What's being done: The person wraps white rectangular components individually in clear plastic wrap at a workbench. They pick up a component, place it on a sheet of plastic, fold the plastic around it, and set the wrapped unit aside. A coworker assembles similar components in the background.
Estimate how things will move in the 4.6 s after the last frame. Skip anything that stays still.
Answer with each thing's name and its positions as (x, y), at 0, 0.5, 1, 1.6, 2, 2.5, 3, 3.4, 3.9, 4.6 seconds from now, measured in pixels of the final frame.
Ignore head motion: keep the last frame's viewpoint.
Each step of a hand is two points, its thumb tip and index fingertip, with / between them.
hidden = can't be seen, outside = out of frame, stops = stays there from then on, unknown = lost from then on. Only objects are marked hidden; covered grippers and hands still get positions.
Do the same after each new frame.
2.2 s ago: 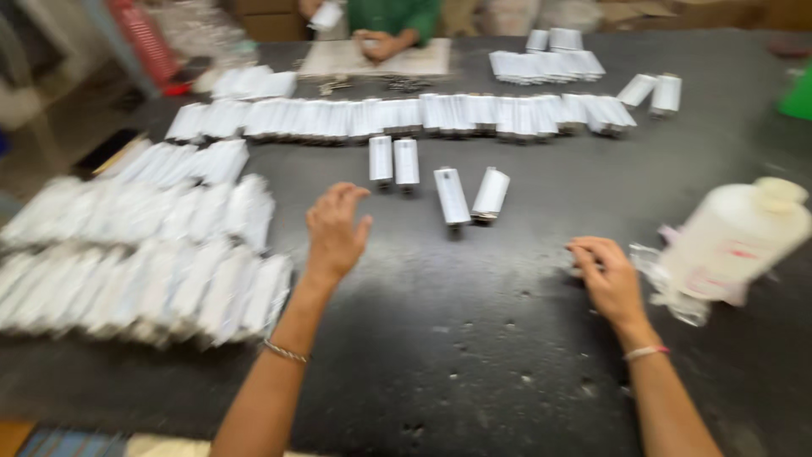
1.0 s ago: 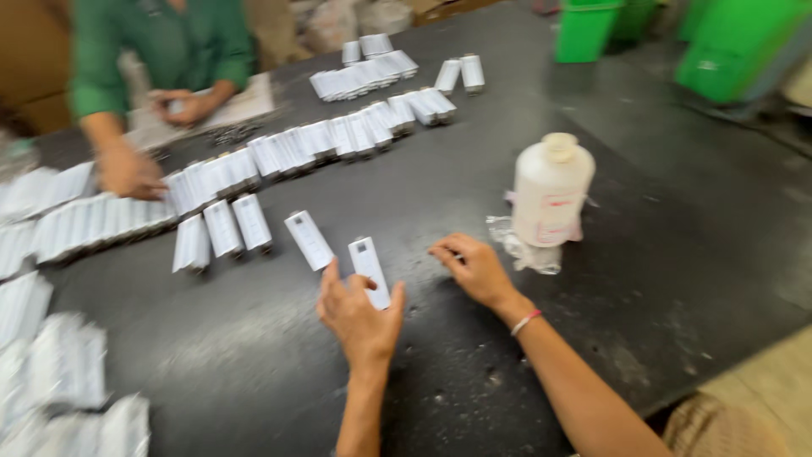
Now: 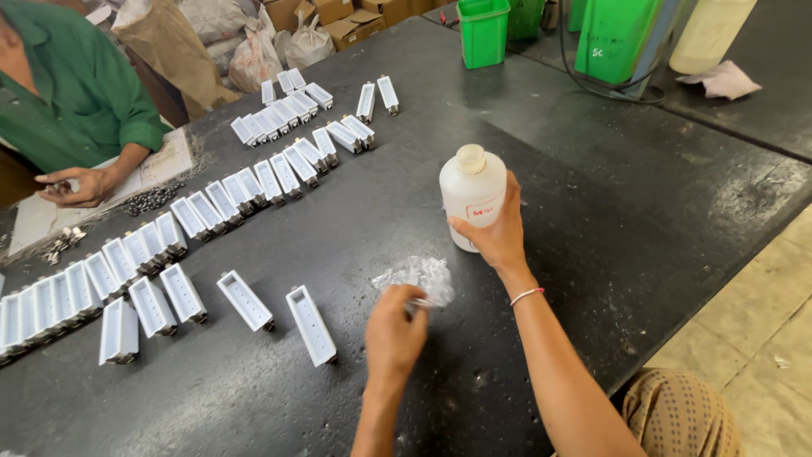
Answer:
clear plastic bag: (415, 281) (312, 284) (324, 273) (290, 309) (307, 319) (356, 295) (366, 308) (348, 339) (272, 408) (241, 441)
white plastic bottle: (473, 199) (492, 193) stops
left hand: (420, 305)/(419, 297) (290, 314)/(297, 308) (345, 312)/(343, 300) (297, 319)/(288, 316) (366, 314)/(353, 299) (417, 333)/(411, 324) (365, 323)/(362, 322) (285, 321)/(300, 325) (215, 373)/(215, 377) (193, 410)/(191, 415)
right hand: (449, 219)/(499, 164) (406, 245)/(412, 232) (351, 307)/(352, 283) (348, 308)/(351, 298) (350, 328)/(327, 302) (342, 323)/(339, 258) (347, 350)/(346, 248) (342, 402)/(302, 309) outside/(276, 392) outside

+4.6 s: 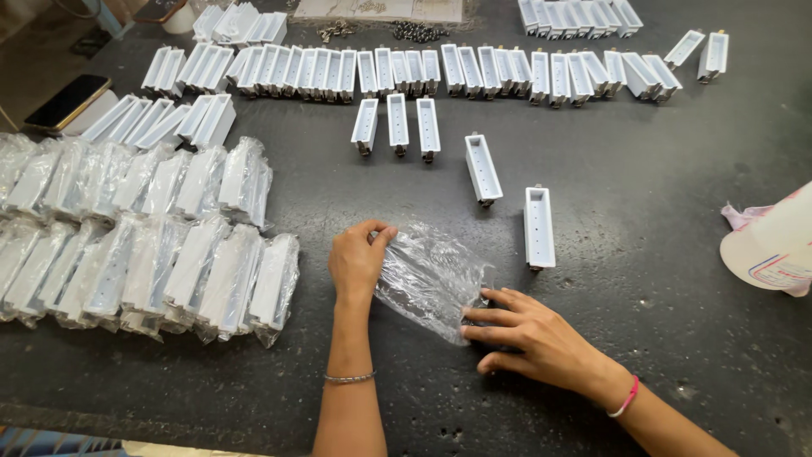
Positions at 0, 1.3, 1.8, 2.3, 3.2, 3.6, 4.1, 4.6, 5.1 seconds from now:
white rectangular component: (539, 227) (536, 227) (541, 230) (503, 259) (470, 256) (474, 261) (482, 299) (481, 305) (472, 291)
clear plastic bag: (431, 281) (426, 250) (424, 236) (441, 259) (472, 259) (488, 271) (492, 301) (489, 302) (476, 281)
left hand: (394, 229)/(386, 231) (445, 253)/(448, 242) (441, 251)/(451, 220) (498, 272)/(503, 233) (519, 276)/(525, 231) (481, 271)/(492, 250) (488, 261)/(466, 269) (496, 276)/(477, 274) (483, 246)/(464, 232)
right hand: (480, 373)/(463, 329) (526, 264)/(542, 244) (574, 248)/(568, 252) (534, 274)/(518, 270) (527, 291)/(518, 279) (556, 264)/(546, 253) (556, 261)/(548, 253) (520, 285)/(514, 272) (528, 252)/(517, 241)

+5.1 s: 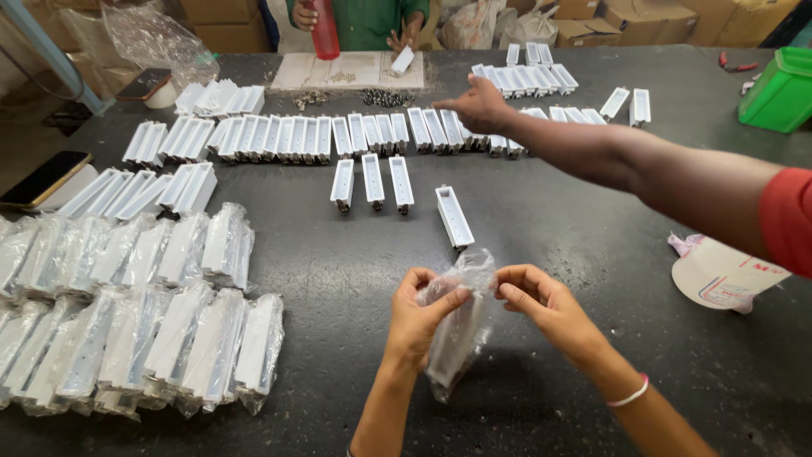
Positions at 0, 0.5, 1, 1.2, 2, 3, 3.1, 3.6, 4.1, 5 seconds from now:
clear plastic bag: (459, 325) (458, 322) (453, 322) (447, 323) (455, 313) (458, 308) (458, 309) (462, 316) (464, 320) (466, 322)
left hand: (463, 290)/(444, 278) (459, 289)/(454, 272) (446, 281)/(439, 277) (438, 277)/(431, 264) (459, 305)/(451, 288) (463, 307)/(462, 283) (464, 310)/(462, 281) (483, 321)/(460, 278) (475, 317)/(468, 282) (476, 322)/(462, 287)
right hand: (505, 292)/(494, 283) (471, 304)/(462, 283) (472, 294)/(467, 283) (471, 296)/(459, 287) (476, 296)/(466, 282) (464, 327)/(453, 301) (461, 324)/(453, 302) (472, 308)/(467, 289) (508, 292)/(501, 283) (497, 303)/(480, 295)

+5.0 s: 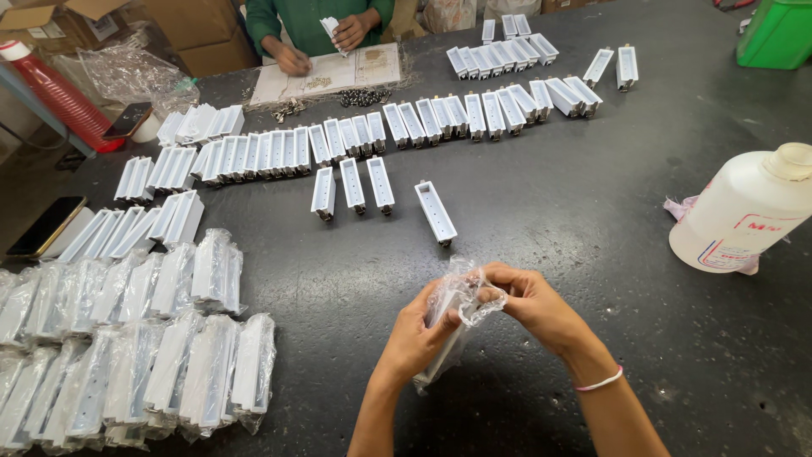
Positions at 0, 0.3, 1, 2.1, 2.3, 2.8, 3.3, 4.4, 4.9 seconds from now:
white rectangular component: (444, 333) (443, 331) (462, 325) (441, 324) (448, 330) (451, 318) stops
clear plastic bag: (453, 317) (453, 316) (473, 316) (435, 312) (443, 318) (447, 309) (438, 315) (445, 315) (448, 313)
left hand: (458, 318)/(450, 281) (463, 320)/(454, 286) (504, 347)/(472, 314) (436, 302)/(454, 294) (440, 301)/(460, 290) (448, 303)/(459, 288) (434, 294)/(419, 290) (439, 305)/(425, 285) (442, 298)/(438, 276)
right hand: (480, 295)/(466, 288) (475, 300)/(462, 285) (478, 301)/(474, 284) (462, 313)/(448, 292) (471, 299)/(457, 283) (458, 324)/(448, 268) (441, 318)/(441, 285) (444, 309)/(452, 277) (449, 306)/(461, 279)

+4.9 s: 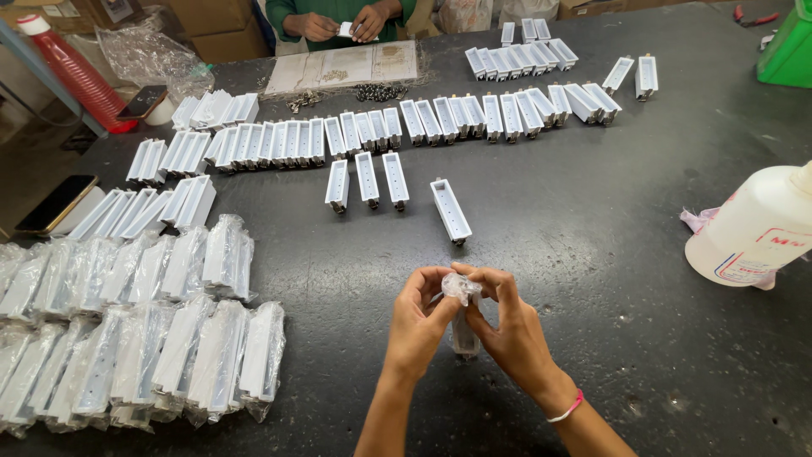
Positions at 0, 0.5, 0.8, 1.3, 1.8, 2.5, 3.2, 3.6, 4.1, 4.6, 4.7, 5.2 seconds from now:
white rectangular component: (463, 322) (462, 324) (454, 319) (468, 321) (469, 321) (469, 322) (468, 318) (476, 291) (253, 222) (224, 249) stops
clear plastic bag: (462, 312) (460, 314) (451, 311) (465, 314) (468, 318) (469, 319) (468, 317) (476, 288) (253, 222) (224, 249) stops
left hand: (456, 296)/(452, 275) (448, 294)/(449, 292) (445, 289)/(441, 286) (466, 300)/(458, 292) (467, 312)/(466, 302) (462, 301)/(451, 293) (450, 294)/(461, 285) (496, 320)/(474, 264) (269, 252)/(219, 228) (70, 350)/(26, 322) (79, 346)/(41, 314) (3, 456)/outside
right hand: (463, 305)/(477, 278) (455, 309)/(468, 275) (458, 320)/(454, 283) (477, 309)/(469, 291) (476, 297)/(471, 282) (472, 304)/(465, 289) (476, 312)/(468, 289) (486, 287)/(483, 271) (500, 259)/(493, 253) (485, 270)/(478, 270) (484, 273)/(476, 274) (475, 283)/(471, 286)

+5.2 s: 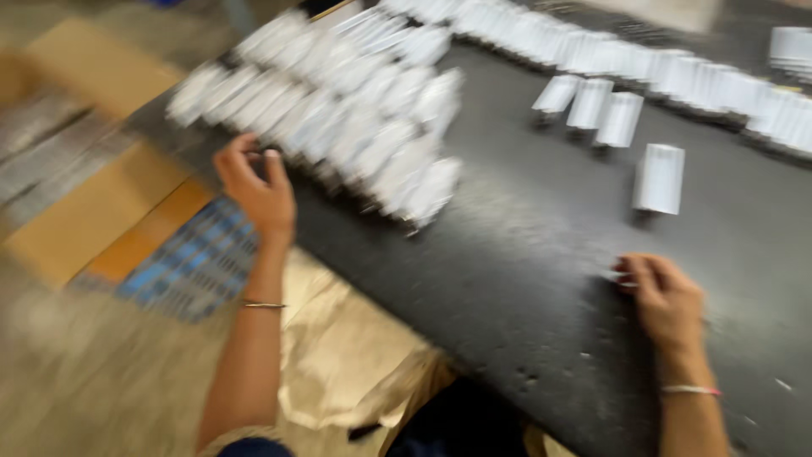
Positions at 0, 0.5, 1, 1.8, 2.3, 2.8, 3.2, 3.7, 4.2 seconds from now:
large white sack: (349, 349) (349, 349) (327, 346) (300, 431) (298, 413) (298, 406) (313, 387) (332, 337) (337, 333)
left hand: (271, 150)/(250, 130) (374, 347)/(359, 328) (366, 389)/(380, 366) (363, 403)/(341, 362) (375, 364)/(340, 311) (338, 336)/(336, 328) (334, 311)/(321, 298) (343, 306)/(336, 302) (287, 309)/(294, 306)
right hand: (633, 257)/(622, 259) (632, 261)/(625, 267) (408, 362)/(413, 334) (389, 399)/(384, 372) (451, 397)/(438, 355) (443, 398)/(435, 359) (417, 362)/(425, 329) (409, 370)/(408, 334) (409, 375)/(410, 358)

